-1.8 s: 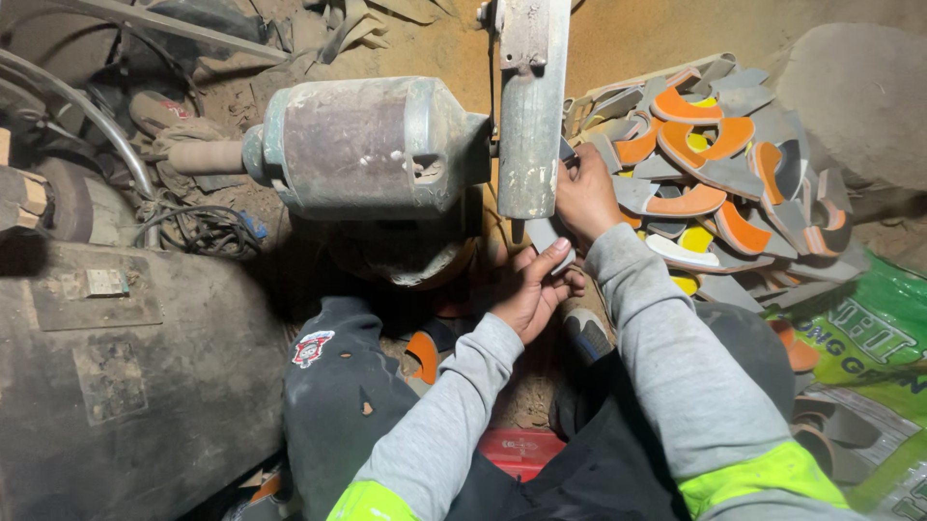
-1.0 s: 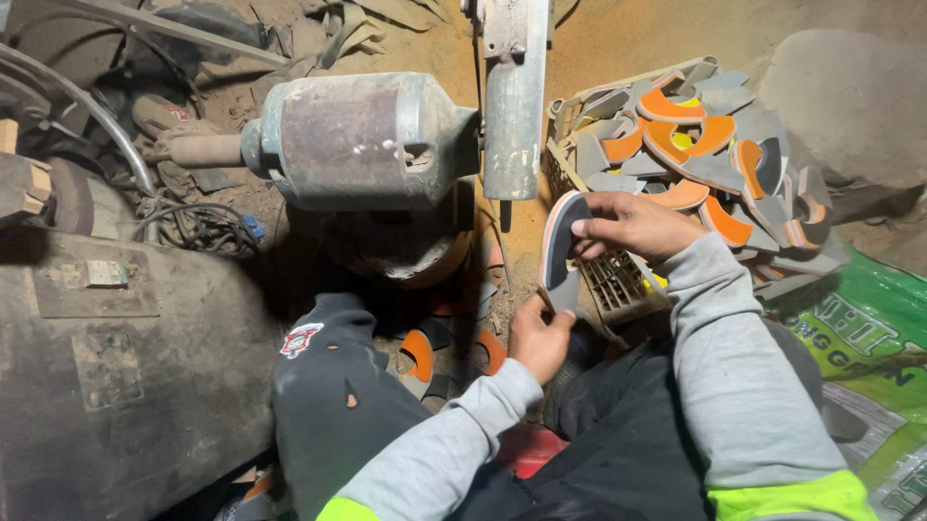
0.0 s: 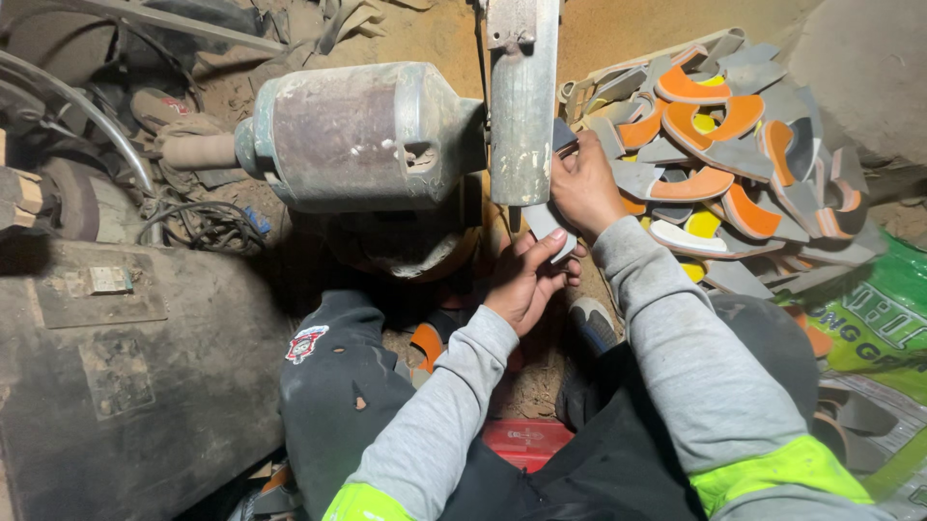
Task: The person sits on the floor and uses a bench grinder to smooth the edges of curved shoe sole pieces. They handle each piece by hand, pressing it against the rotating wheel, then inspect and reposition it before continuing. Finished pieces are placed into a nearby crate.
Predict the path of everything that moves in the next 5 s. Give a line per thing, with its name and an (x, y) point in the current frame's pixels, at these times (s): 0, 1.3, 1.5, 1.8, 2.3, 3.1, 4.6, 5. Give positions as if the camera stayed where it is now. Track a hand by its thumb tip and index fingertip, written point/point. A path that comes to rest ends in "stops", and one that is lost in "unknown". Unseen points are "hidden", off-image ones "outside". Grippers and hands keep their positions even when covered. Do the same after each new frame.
curved grey and black sole piece: (540, 217) (561, 241) (544, 226) (542, 226) (548, 238) (539, 229) (558, 252) (552, 245)
left hand: (558, 236)/(569, 243) (613, 306)/(619, 281) (618, 302)/(628, 271) (629, 296)/(638, 265) (610, 294)/(619, 269) (547, 259)/(550, 253) (567, 295)/(560, 281) (576, 284)/(580, 277)
right hand: (543, 152)/(562, 150) (554, 235)/(561, 196) (548, 234)/(551, 198) (548, 237)/(561, 209) (545, 223)/(551, 191) (546, 161)/(563, 156) (587, 225)/(575, 219) (565, 217)/(572, 195)

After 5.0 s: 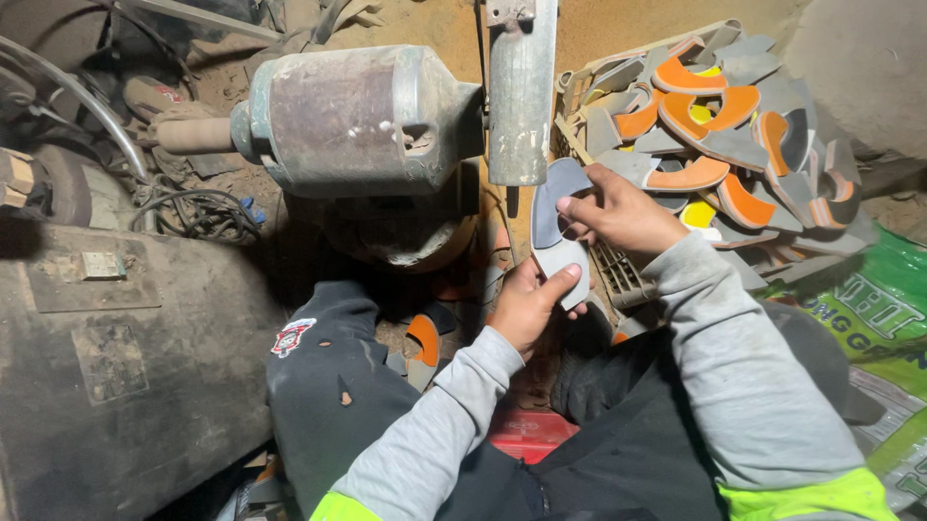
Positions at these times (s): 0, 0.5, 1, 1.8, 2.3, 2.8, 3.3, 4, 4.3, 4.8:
curved grey and black sole piece: (549, 232) (534, 212) (534, 209) (579, 255) (557, 226) (545, 226) (537, 238) (543, 293) (561, 279) (564, 259)
left hand: (573, 269)/(577, 263) (557, 235)/(559, 235) (557, 232)/(561, 236) (578, 290)/(585, 280) (556, 271)/(550, 254) (534, 269)/(521, 264) (526, 280)/(520, 268) (551, 316)/(563, 298) (579, 326)/(572, 290) (595, 297)/(595, 290)
right hand: (563, 203)/(569, 182) (548, 169)/(563, 142) (537, 159)/(555, 140) (596, 239)/(591, 202) (563, 219)/(576, 173) (556, 219)/(572, 173) (552, 231)/(572, 184) (562, 331)/(568, 286) (554, 309)/(584, 272) (562, 270)/(587, 226)

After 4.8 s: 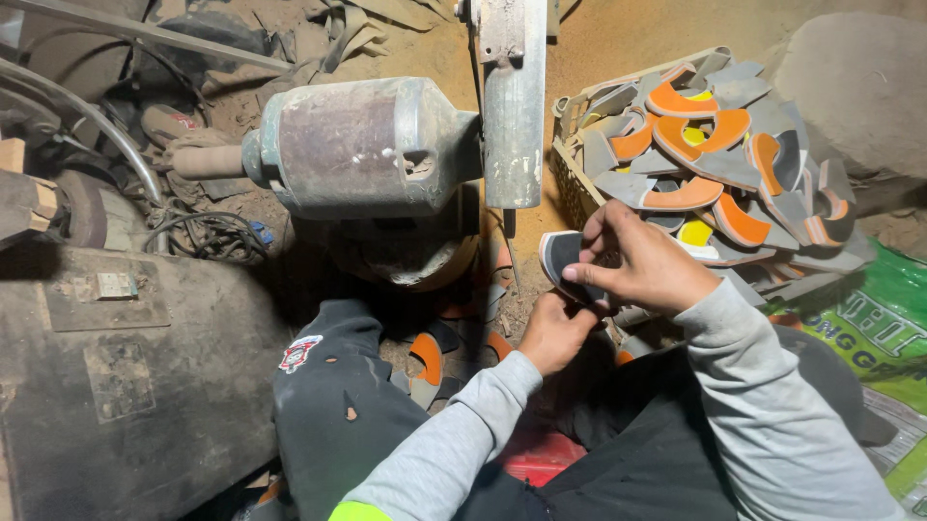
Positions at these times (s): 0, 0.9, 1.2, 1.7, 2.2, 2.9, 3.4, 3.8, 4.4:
curved grey and black sole piece: (568, 269) (555, 250) (550, 244) (545, 240) (548, 247) (535, 240) (531, 231) (530, 236) (569, 280)
left hand: (599, 307)/(599, 300) (613, 295)/(597, 261) (619, 281)/(607, 257) (617, 282)/(614, 261) (588, 293)/(595, 272) (548, 265)/(556, 253) (540, 245)/(550, 247) (557, 281)/(571, 263) (636, 331)/(614, 301)
right hand: (567, 279)/(589, 237) (561, 262)/(539, 218) (558, 256)/(534, 215) (550, 248)/(543, 212) (549, 239)/(542, 203) (534, 208)/(538, 183) (532, 187)/(541, 160) (537, 215)/(545, 168) (596, 285)/(556, 247)

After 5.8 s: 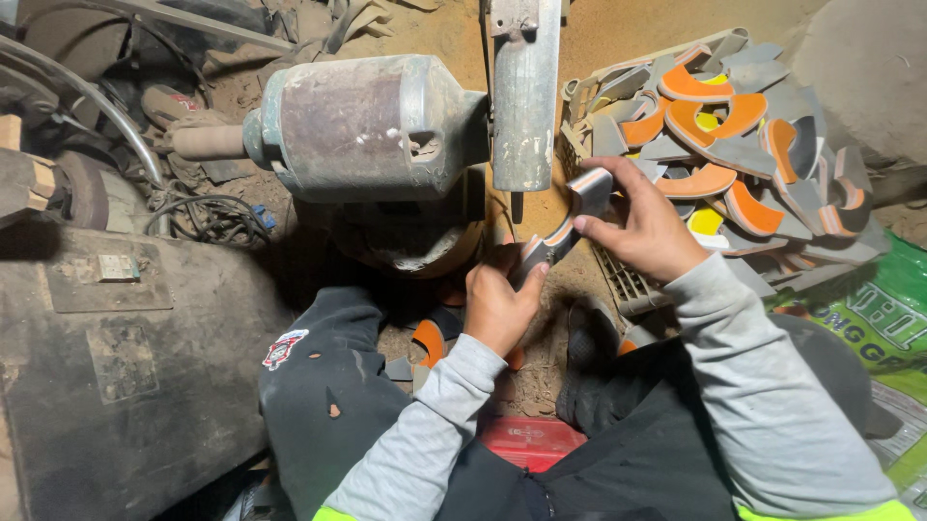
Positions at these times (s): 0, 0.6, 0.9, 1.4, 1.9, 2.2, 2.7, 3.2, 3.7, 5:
curved grey and black sole piece: (562, 232) (545, 219) (539, 218) (536, 219) (523, 239) (516, 243) (530, 235) (538, 221) (536, 219) (515, 252)
left hand: (544, 267)/(531, 252) (528, 261)/(523, 247) (524, 261)/(520, 248) (511, 263)/(511, 253) (487, 269)/(495, 257) (483, 270)/(488, 257) (501, 274)/(498, 262) (524, 257)/(521, 242) (521, 254)/(520, 241) (482, 277)/(480, 261)
right hand: (579, 222)/(587, 171) (562, 213)/(578, 154) (556, 211)/(573, 150) (551, 213)/(571, 157) (537, 224)/(558, 181) (532, 235)/(555, 199) (553, 228)/(564, 190) (554, 206)/(570, 155) (553, 202)/(567, 151) (530, 243)/(550, 209)

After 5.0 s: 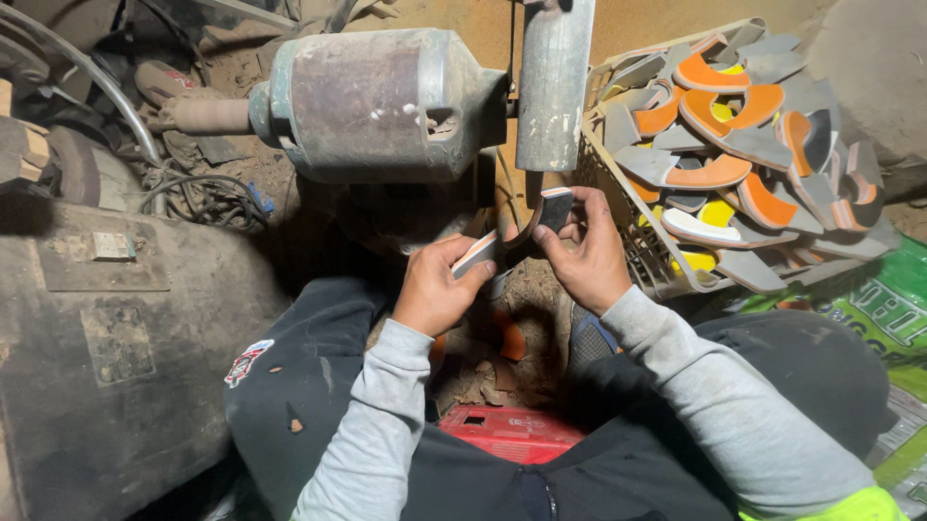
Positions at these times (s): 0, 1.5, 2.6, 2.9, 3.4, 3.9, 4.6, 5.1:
curved grey and black sole piece: (523, 242) (524, 232) (551, 237) (545, 227) (539, 225) (523, 238) (530, 237) (543, 223)
left hand: (489, 267)/(487, 250) (490, 257)/(495, 237) (510, 242)/(515, 239) (503, 226)/(512, 223) (495, 226)/(504, 214) (478, 232)/(482, 226) (483, 233)/(481, 222) (499, 229)/(509, 219)
right hand: (539, 233)/(560, 198) (544, 214)/(569, 173) (584, 190)/(588, 192) (583, 175)/(594, 181) (578, 174)/(587, 177) (555, 200)/(561, 199) (577, 211)/(579, 211) (583, 169)/(597, 180)

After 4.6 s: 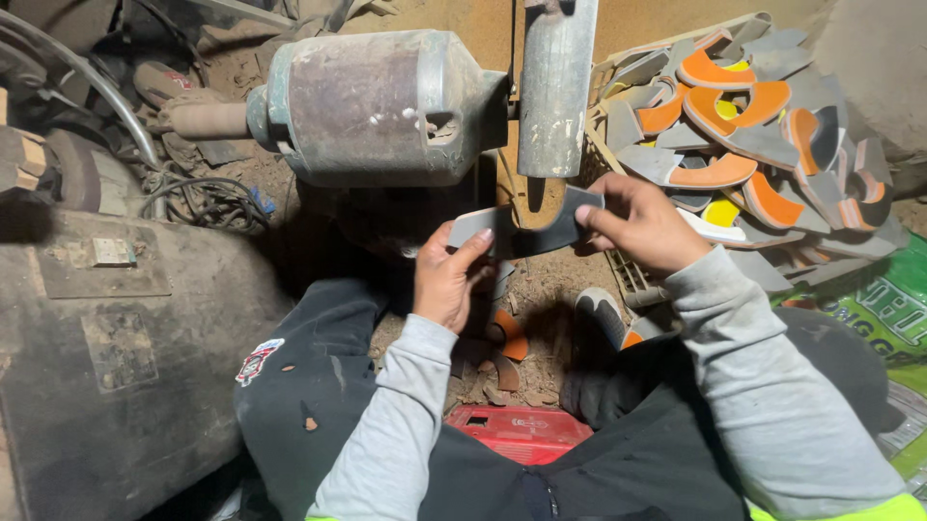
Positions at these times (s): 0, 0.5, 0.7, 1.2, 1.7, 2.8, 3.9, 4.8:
curved grey and black sole piece: (532, 239) (545, 225) (541, 224) (523, 243) (519, 241) (526, 235) (544, 227) (523, 242)
left hand: (484, 236)/(482, 224) (501, 231)/(510, 220) (494, 229)/(502, 215) (475, 243)/(482, 235) (478, 236)/(465, 218) (478, 235)/(488, 226) (498, 231)/(513, 222) (471, 242)/(482, 234)
right hand: (579, 212)/(581, 212) (585, 170)/(599, 181) (579, 172)/(587, 181) (554, 210)/(563, 216) (566, 238)/(562, 230) (563, 195)/(573, 207) (583, 178)/(594, 189) (558, 213)/(565, 222)

